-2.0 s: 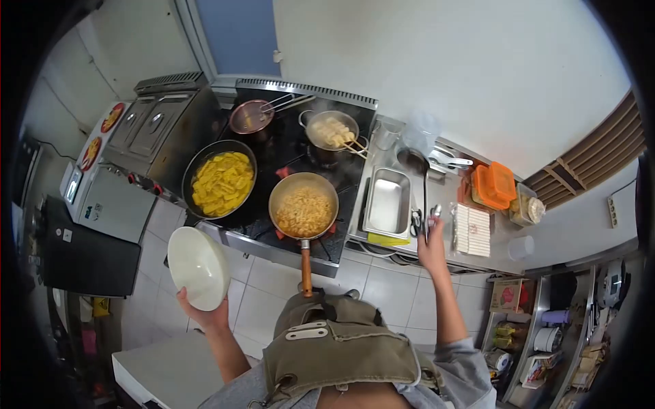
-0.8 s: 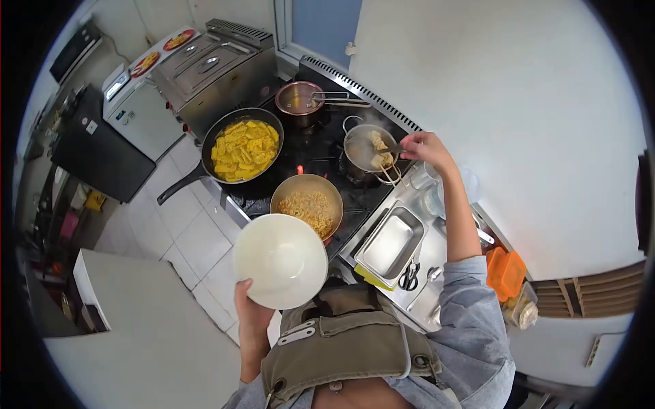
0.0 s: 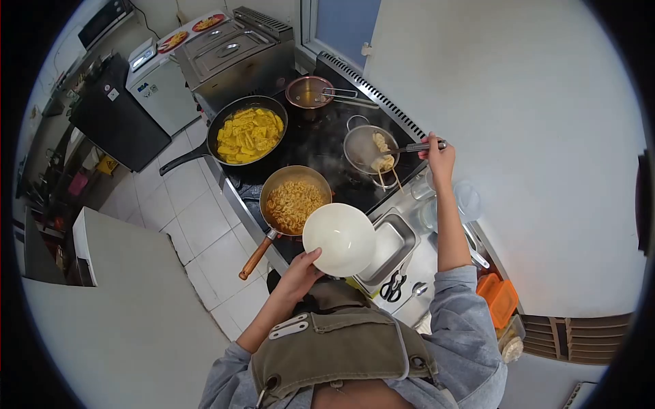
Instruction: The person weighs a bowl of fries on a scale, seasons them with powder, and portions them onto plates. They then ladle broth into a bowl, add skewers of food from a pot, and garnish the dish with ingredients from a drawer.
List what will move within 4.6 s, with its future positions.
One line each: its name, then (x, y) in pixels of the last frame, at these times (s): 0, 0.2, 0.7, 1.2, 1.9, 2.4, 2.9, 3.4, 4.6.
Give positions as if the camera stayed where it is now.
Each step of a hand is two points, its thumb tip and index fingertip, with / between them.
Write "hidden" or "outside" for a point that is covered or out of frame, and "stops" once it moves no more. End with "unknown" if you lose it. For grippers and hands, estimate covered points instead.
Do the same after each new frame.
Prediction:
white bowl: (339, 239) (350, 222) (359, 199) (362, 189) (378, 149) (376, 143) (363, 160) (329, 203) (349, 174)
steel ladle: (397, 150) (399, 146) (405, 144) (410, 139) (418, 133) (420, 144) (416, 134) (392, 138) (412, 136)
left hand: (318, 248)/(328, 247) (333, 236)/(337, 229) (351, 217)/(348, 204) (355, 204)/(353, 199) (375, 154)/(375, 154) (371, 152)/(372, 153) (355, 176)/(354, 174) (316, 227)/(318, 214) (346, 188)/(343, 187)
right hand: (432, 132)/(424, 142) (439, 129)/(429, 138) (446, 126)/(436, 134) (454, 120)/(444, 128) (473, 107)/(462, 117) (448, 163)/(448, 164) (450, 124)/(445, 130) (401, 120)/(401, 129) (458, 116)/(449, 123)

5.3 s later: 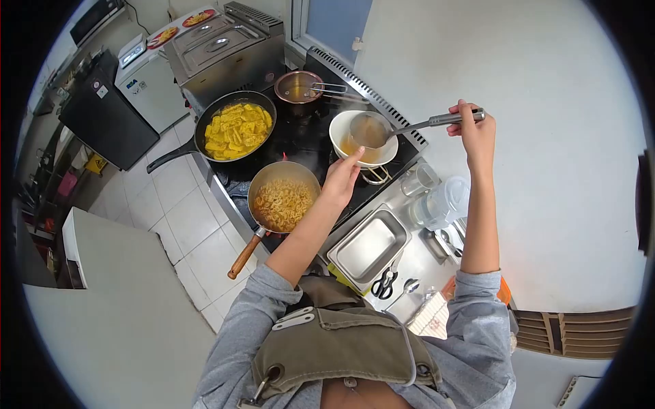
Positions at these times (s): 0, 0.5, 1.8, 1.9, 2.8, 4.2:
white bowl: (362, 142) (366, 142) (331, 225) (336, 225) (359, 164) (359, 146)
steel ladle: (409, 127) (419, 150) (391, 142) (392, 143) (421, 114) (487, 158)
left hand: (359, 150)/(360, 150) (359, 152)/(361, 154) (316, 249)/(319, 236) (320, 248)/(326, 239) (351, 179)/(350, 177) (347, 160)/(348, 159)
right hand: (463, 101)/(453, 112) (431, 184)/(433, 186) (393, 133)/(393, 138) (396, 130)/(395, 137) (468, 90)/(458, 100) (478, 182)/(475, 189)

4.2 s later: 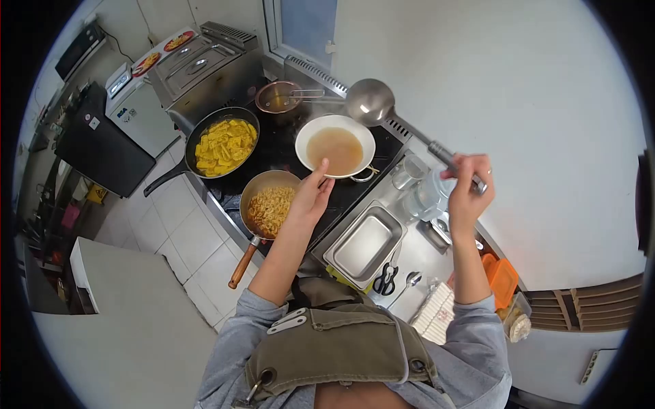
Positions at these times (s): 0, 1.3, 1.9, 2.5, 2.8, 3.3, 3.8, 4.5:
white bowl: (335, 146) (265, 195) (269, 198) (272, 199) (275, 198) (292, 189) (316, 165) (324, 158)
steel ladle: (409, 129) (359, 159) (373, 155) stops
fish cake skewers: (336, 154) (336, 154) (336, 154) (336, 148) (336, 146) (343, 136) (349, 118) (357, 114)
left hand: (323, 161)/(326, 160) (250, 222)/(258, 211) (253, 226)/(262, 215) (253, 229)/(261, 217) (259, 226)/(266, 214) (278, 210)/(284, 201) (307, 179)/(307, 176) (315, 172)/(318, 172)
right hand: (450, 163)/(449, 170) (380, 176)/(378, 165) (381, 166)/(380, 160) (375, 167)/(379, 167) (380, 164)/(383, 164) (402, 154)/(404, 155) (423, 136)/(425, 138) (428, 132)/(430, 135)

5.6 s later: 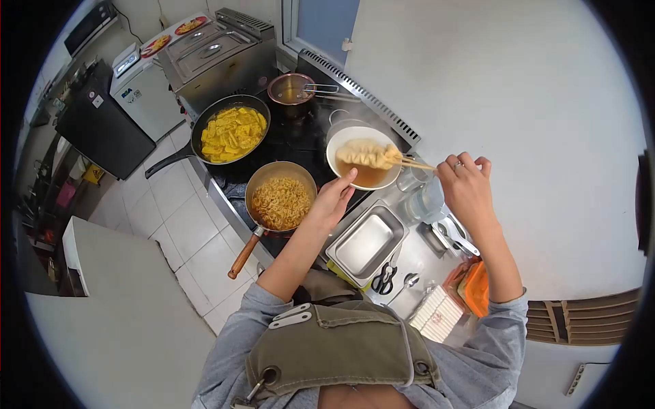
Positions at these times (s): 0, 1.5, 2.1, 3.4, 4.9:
white bowl: (363, 158) (122, 229) (78, 190) (36, 218) (46, 296)
fish cake skewers: (376, 156) (46, 296) stops
left hand: (351, 171)/(354, 170) (103, 250)/(117, 243) (64, 204)/(74, 201) (37, 212)/(32, 229) (41, 284)/(41, 301)
right hand: (447, 175)/(446, 174) (127, 210)/(129, 213) (80, 169)/(84, 173) (34, 210)/(36, 215) (44, 296)/(49, 300)

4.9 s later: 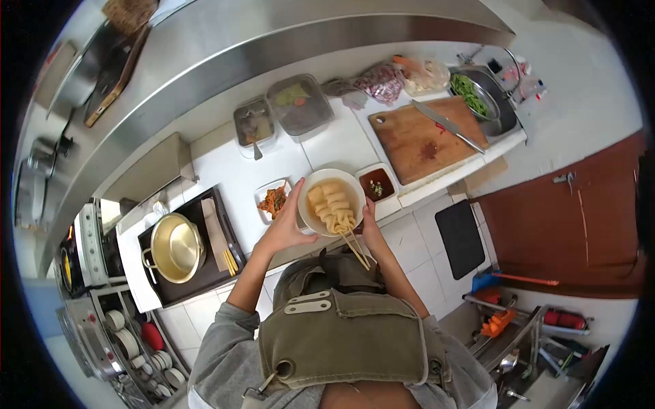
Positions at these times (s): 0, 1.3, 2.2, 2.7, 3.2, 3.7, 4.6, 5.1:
left hand: (318, 235)/(301, 179) (125, 218)/(125, 210) unknown
right hand: (366, 204)/(361, 196) (181, 250)/(181, 227) (113, 201)/(114, 195) (119, 195)/(119, 191) (120, 199)/(120, 195) (124, 197)/(122, 195) (336, 194)/(336, 187) (344, 194)/(336, 187)

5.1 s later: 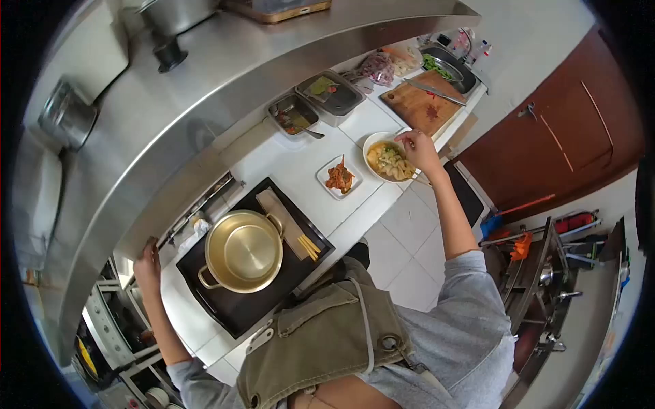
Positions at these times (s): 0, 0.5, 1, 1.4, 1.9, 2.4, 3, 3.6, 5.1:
steel condiment box lid: (184, 194) (163, 205) stops
brown wooden door: (553, 133) (553, 133) (553, 133) (589, 103) (570, 78) (555, 116) hidden hidden hidden
left hand: (153, 247)/(152, 239) (170, 264)/(159, 250) (369, 248)/(357, 246) (414, 216)/(408, 221) (468, 156)/(460, 156) (464, 202)/(457, 206) (474, 293)/(473, 293) (397, 352)/(390, 355) (125, 327)/(127, 325)
right hand: (411, 140)/(402, 137) (435, 146)/(434, 128) (539, 138)/(539, 135) (548, 118)/(551, 114) (549, 100)/(550, 90) (531, 99)/(533, 93) (446, 178)/(444, 177) (365, 274)/(360, 272) (112, 299)/(112, 294)

